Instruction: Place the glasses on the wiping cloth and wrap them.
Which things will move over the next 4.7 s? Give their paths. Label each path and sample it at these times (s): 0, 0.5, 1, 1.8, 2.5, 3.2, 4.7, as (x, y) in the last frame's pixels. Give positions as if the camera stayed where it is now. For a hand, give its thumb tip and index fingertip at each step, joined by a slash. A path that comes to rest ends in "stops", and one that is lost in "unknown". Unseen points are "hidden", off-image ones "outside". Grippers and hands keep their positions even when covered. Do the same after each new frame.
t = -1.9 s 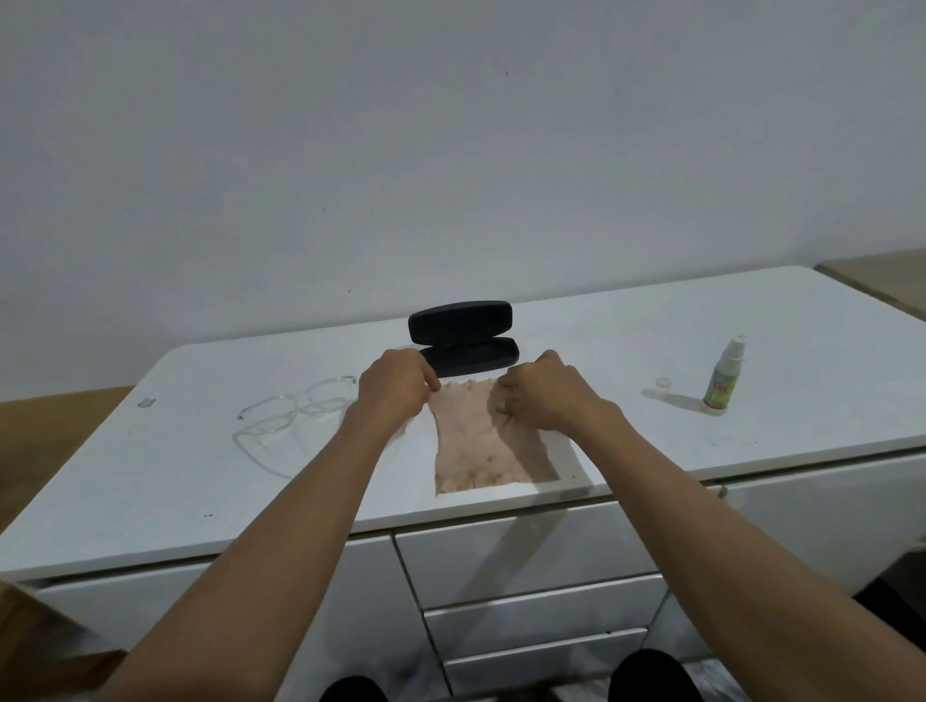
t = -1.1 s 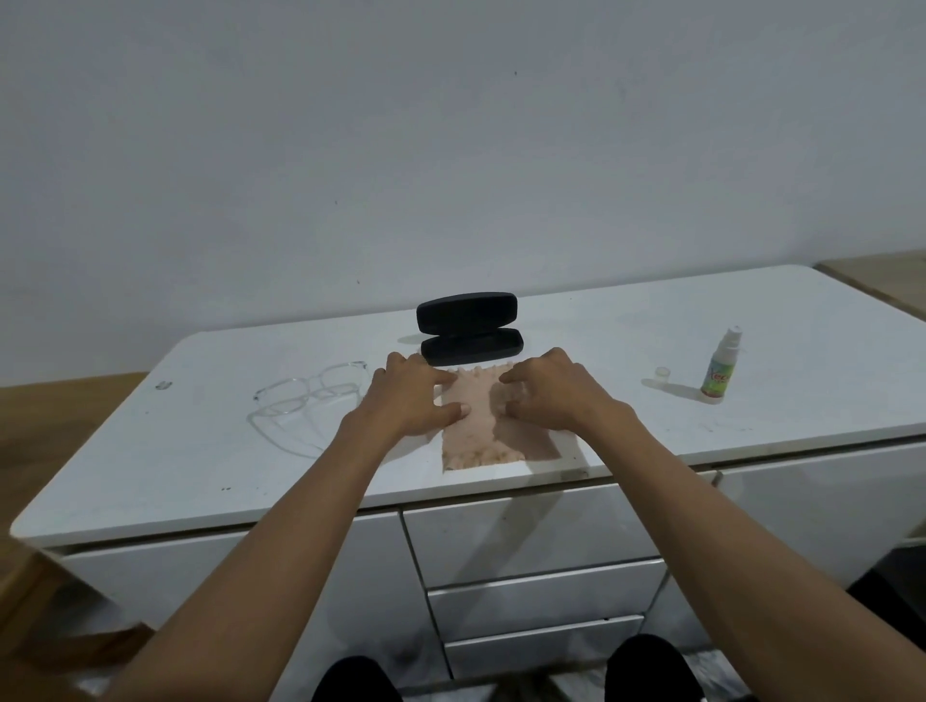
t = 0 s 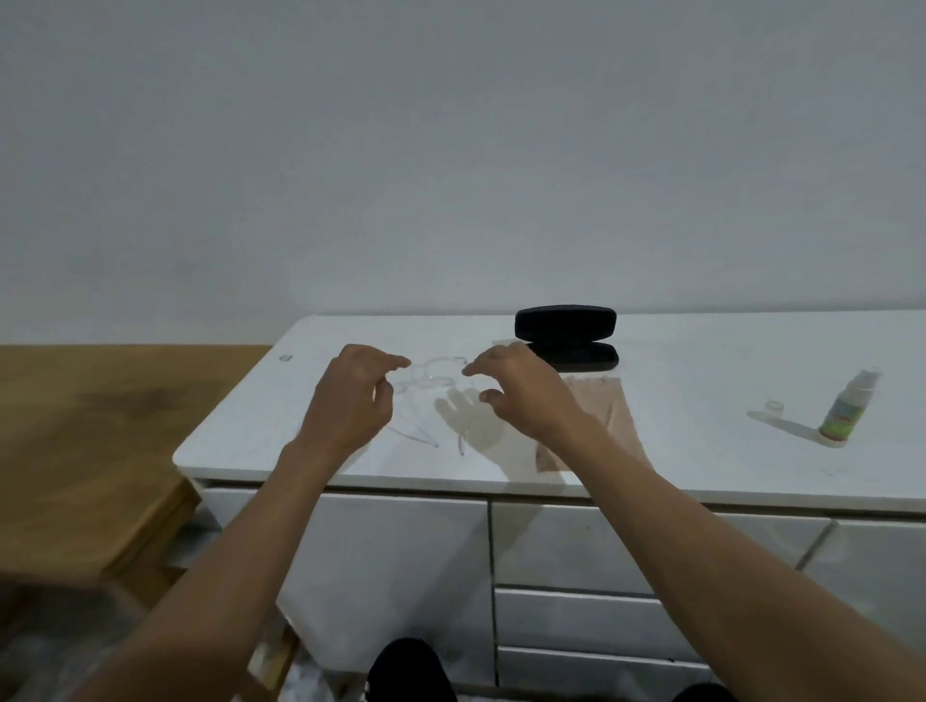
clear-framed glasses: (425, 375) (421, 374) (507, 371) (580, 393) (578, 404) (583, 411) (589, 388)
left hand: (373, 386)/(402, 366) (371, 394)/(380, 389) (451, 343)/(460, 337) (528, 358)/(535, 353) (527, 366)/(532, 358) (533, 385)/(532, 361) (540, 389)/(548, 388)
right hand: (487, 391)/(468, 367) (481, 379)/(467, 371) (568, 333)/(564, 325) (625, 371)/(620, 369) (638, 382)/(639, 382) (637, 397)/(644, 376) (632, 389)/(620, 387)

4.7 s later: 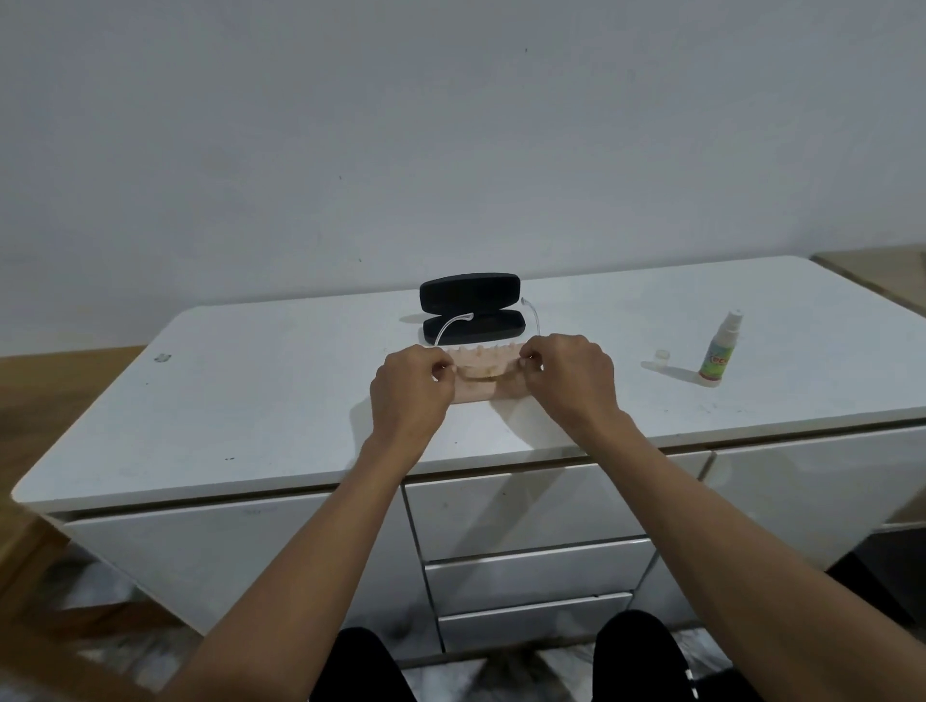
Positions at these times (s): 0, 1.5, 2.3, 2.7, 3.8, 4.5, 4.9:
left hand: (444, 363)/(453, 361) (442, 351)/(445, 344) (447, 353)/(446, 351) (442, 352)/(447, 350) (432, 318)/(458, 366) (453, 356)/(470, 337) (473, 374)/(473, 360)
right hand: (534, 353)/(524, 352) (527, 346)/(526, 343) (521, 351)/(523, 350) (539, 346)/(516, 344) (550, 367)/(522, 371) (537, 344)/(538, 339) (519, 353)/(510, 345)

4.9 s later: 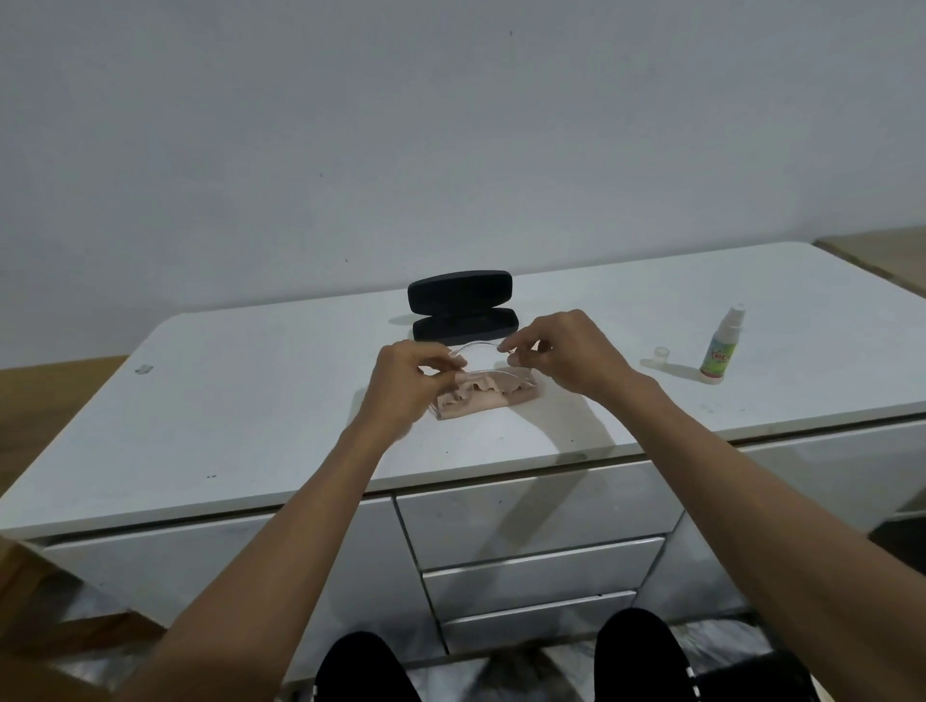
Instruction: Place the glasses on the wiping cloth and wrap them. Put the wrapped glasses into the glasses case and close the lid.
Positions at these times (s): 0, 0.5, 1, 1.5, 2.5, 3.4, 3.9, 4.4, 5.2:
peach wiping cloth: (488, 392) (481, 394) (476, 392) (479, 388) (466, 322) stops
clear-framed glasses: (486, 372) (479, 381) (476, 383) (477, 378) (466, 317) stops
left hand: (464, 378)/(464, 364) (470, 408)/(464, 362) (459, 415)/(466, 368) (452, 406)/(464, 367) (444, 339)/(452, 305) (438, 322)/(447, 302) (441, 324)/(448, 305) (445, 337)/(449, 308) (432, 333)/(435, 324)
right hand: (511, 355)/(502, 347) (498, 395)/(485, 356) (507, 406)/(492, 367) (508, 400)/(497, 363) (492, 330)/(484, 305) (487, 315)/(487, 299) (491, 316)/(490, 301) (492, 329)/(492, 309) (493, 321)/(507, 321)

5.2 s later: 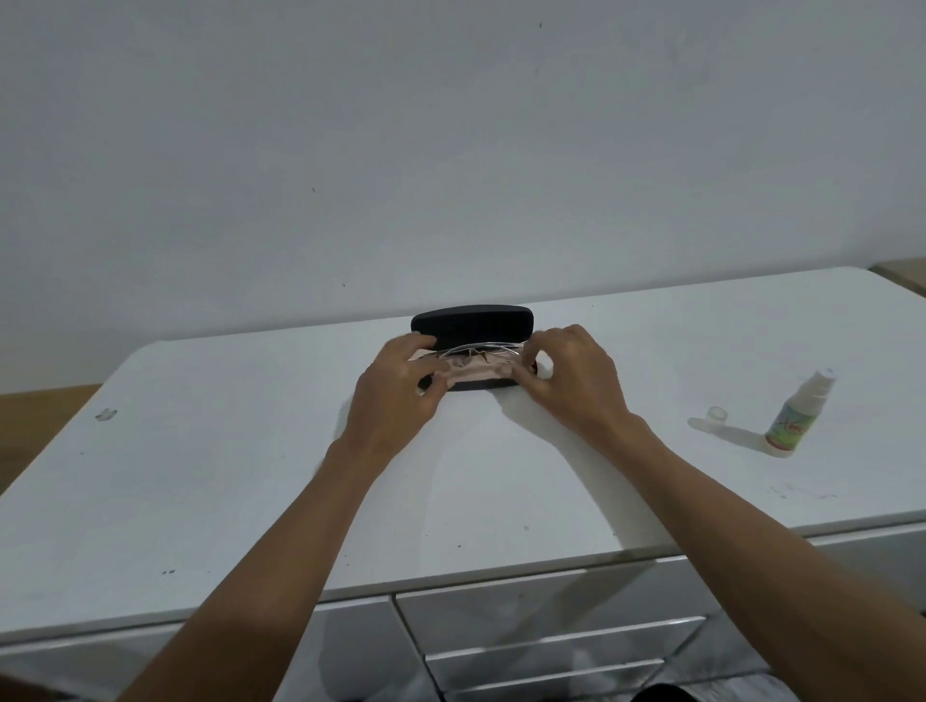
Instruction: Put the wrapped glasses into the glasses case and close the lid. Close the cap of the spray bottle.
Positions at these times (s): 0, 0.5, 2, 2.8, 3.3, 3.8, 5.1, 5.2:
black glasses case: (473, 344) (475, 349) (466, 312) stops
small clear bottle cap: (716, 417) (716, 417) (716, 417) (716, 417) (717, 416) (718, 415) (834, 376) (826, 372)
left hand: (441, 379)/(444, 368) (431, 325)/(438, 314) (439, 332)/(430, 298) (453, 337)/(439, 308) (695, 391)/(692, 363) (717, 431)/(727, 406) (851, 388)/(845, 346) (837, 382)/(809, 342)
right hand: (512, 366)/(529, 366) (526, 311)/(520, 309) (502, 318)/(504, 291) (519, 315)/(517, 297) (785, 357)/(783, 342) (784, 420)/(820, 395) (798, 407)/(863, 360) (797, 406)/(846, 355)

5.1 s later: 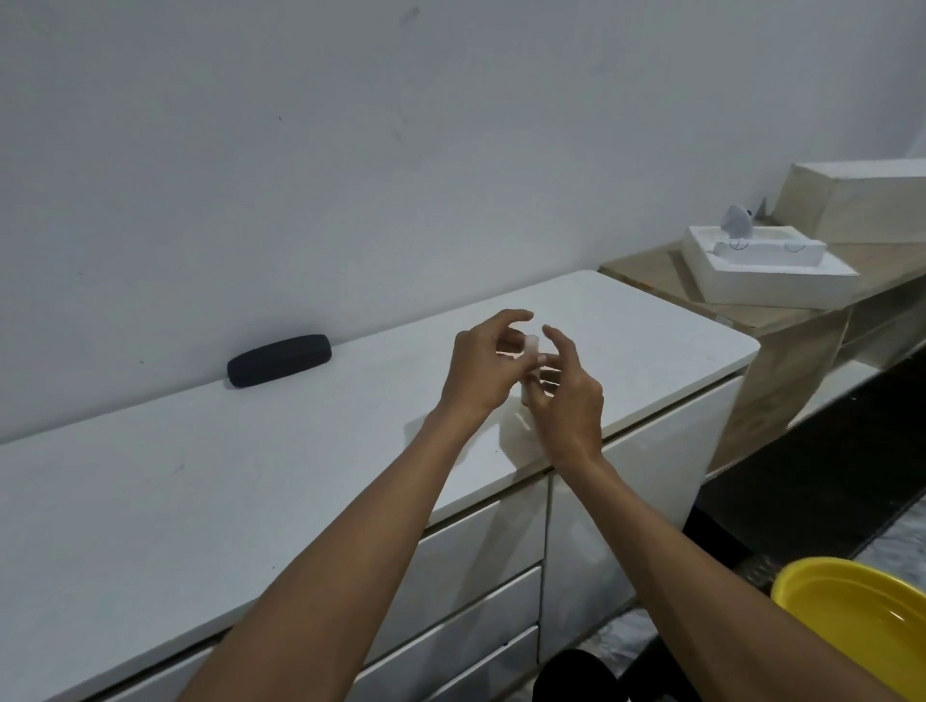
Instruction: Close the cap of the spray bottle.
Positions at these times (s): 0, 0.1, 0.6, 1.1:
small spray bottle with green label: (530, 372) (526, 372) (450, 343) (382, 306)
small clear bottle cap: (531, 344) (528, 343) (451, 313) (382, 282)
left hand: (541, 350)/(533, 322) (530, 348)/(515, 325) (371, 385)/(332, 368) (371, 384)/(331, 365)
right hand: (524, 373)/(548, 330) (522, 372)/(537, 328) (448, 340)/(449, 305) (377, 301)/(381, 271)

